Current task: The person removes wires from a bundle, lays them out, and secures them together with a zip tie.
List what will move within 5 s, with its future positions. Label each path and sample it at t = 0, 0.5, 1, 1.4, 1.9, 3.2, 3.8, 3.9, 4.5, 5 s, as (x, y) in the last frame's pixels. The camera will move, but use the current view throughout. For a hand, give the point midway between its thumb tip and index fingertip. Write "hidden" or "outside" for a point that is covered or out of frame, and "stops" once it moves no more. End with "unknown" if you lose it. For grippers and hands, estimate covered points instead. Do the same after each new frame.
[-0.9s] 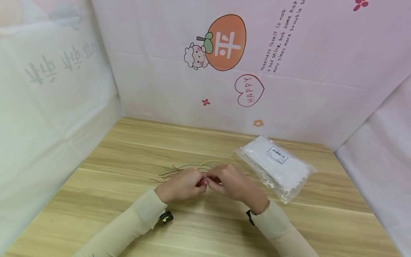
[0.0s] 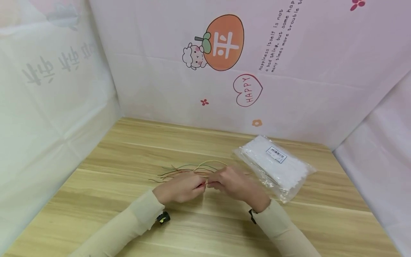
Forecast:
left hand: (205, 188) (203, 189) (187, 181) (183, 180) (168, 177) (171, 177) (172, 177) (171, 177) (182, 174) (196, 170)
right hand: (212, 185) (216, 186) (240, 181) (242, 179) (249, 178) (247, 181) (242, 181) (242, 182) (247, 180) (252, 176)

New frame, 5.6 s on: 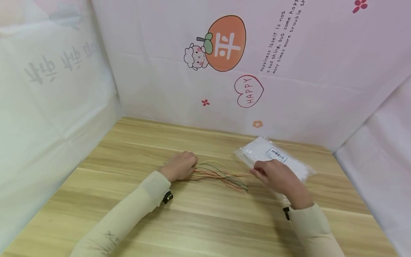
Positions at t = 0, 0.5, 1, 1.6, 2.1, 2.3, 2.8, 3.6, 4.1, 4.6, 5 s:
white zip tie: hidden hidden hidden hidden hidden hidden hidden (247, 159) (235, 188) (226, 209) (220, 209)
left hand: (198, 168) (205, 171) (206, 173) stops
right hand: (258, 175) (270, 173) (266, 168) (262, 159) (260, 159) (260, 159) (261, 161) (242, 151) (233, 173) (224, 195) (219, 196)

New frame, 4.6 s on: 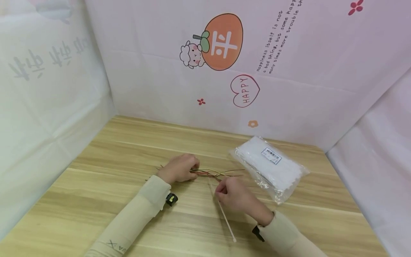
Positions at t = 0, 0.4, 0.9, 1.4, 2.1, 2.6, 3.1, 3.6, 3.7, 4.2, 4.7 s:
white zip tie: (222, 210) (216, 210) (209, 201) (207, 197) (205, 197) (204, 191) (203, 184) (204, 181) stops
left hand: (201, 174) (202, 175) (201, 175) (201, 176) (201, 176) (201, 176) (201, 167) (205, 157) (206, 157) (210, 166) (208, 162)
right hand: (220, 196) (215, 197) (211, 191) (211, 184) (207, 224) (206, 217) (203, 211) (203, 206) (204, 207) (205, 208) (205, 204)

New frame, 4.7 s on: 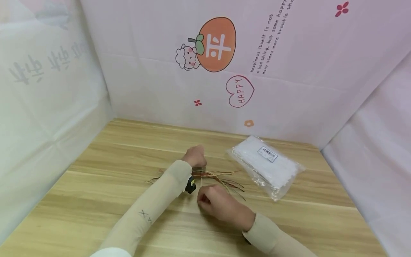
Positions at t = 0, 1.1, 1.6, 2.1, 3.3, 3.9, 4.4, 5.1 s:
white zip tie: (202, 180) (204, 173) stops
right hand: (203, 202) (210, 167) (209, 163) (209, 161) (208, 163) (209, 160) (210, 161) (213, 162)

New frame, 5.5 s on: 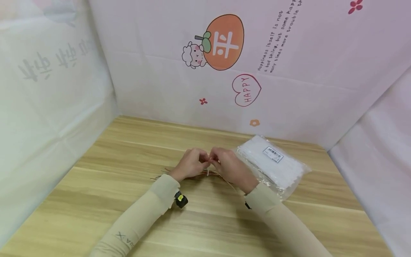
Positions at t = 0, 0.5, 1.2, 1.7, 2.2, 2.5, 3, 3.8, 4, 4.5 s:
white zip tie: (208, 170) (207, 165) (210, 162) (213, 158) (213, 158) (209, 149) (207, 149) (202, 162) (206, 159) (201, 163)
left hand: (214, 164) (211, 168) (213, 170) (213, 173) (213, 175) (209, 171) (205, 168) (195, 173) (188, 173) (177, 173)
right hand: (214, 162) (213, 154) (219, 150) (223, 145) (220, 142) (218, 163) (213, 169) (221, 174) (225, 172) (234, 177)

